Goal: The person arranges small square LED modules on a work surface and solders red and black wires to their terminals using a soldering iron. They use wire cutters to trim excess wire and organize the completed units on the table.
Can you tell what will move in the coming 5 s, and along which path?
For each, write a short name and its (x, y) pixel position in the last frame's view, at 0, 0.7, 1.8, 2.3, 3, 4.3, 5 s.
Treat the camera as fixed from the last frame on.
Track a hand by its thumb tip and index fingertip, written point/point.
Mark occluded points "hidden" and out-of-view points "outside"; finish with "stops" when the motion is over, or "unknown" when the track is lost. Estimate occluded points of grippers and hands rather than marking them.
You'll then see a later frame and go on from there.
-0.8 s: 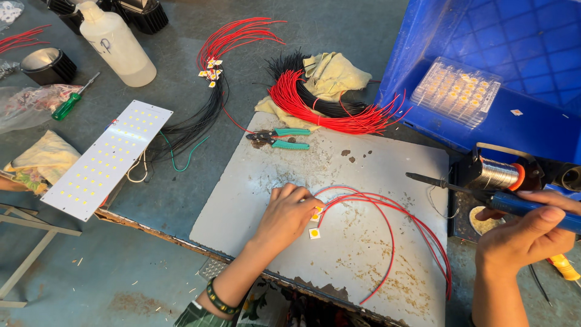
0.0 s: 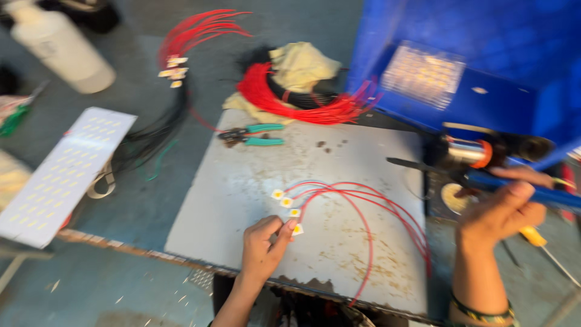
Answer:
blue-handled soldering iron: (495, 183) outside (559, 164) stops
large bundle of black wires: (289, 94) (289, 94) (289, 94) (275, 74) (263, 44) (257, 324) outside
left hand: (293, 222)/(282, 233) (284, 229)/(274, 215) (291, 138)/(289, 136) (290, 107)/(305, 91) (274, 45)/(263, 48) (285, 325)/(275, 299) outside/(272, 301)
right hand: (523, 189)/(499, 181) outside (358, 213)/(362, 209) (360, 212)/(365, 206) (358, 201)/(364, 198) (289, 306)/(291, 307) (300, 317)/(298, 314)

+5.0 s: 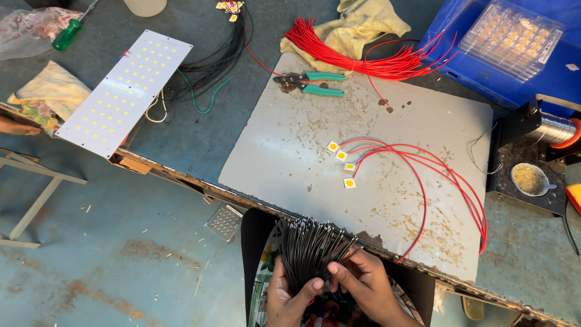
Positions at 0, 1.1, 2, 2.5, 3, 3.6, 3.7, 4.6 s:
large bundle of black wires: (305, 268) (295, 261) (263, 257) (333, 36) (356, 37) stops
small bunch of black wires: hidden (331, 269) hidden hidden hidden (426, 257) (426, 257) (329, 267)
left hand: (320, 276)/(304, 250) (306, 262)/(301, 251) (276, 260)/(263, 241) (359, 37)/(347, 14) (380, 75)/(381, 52) (349, 283)/(365, 291) (338, 286)/(347, 292) (322, 269)/(334, 282)
right hand: (332, 268)/(329, 266) (324, 280)/(315, 271) outside unknown

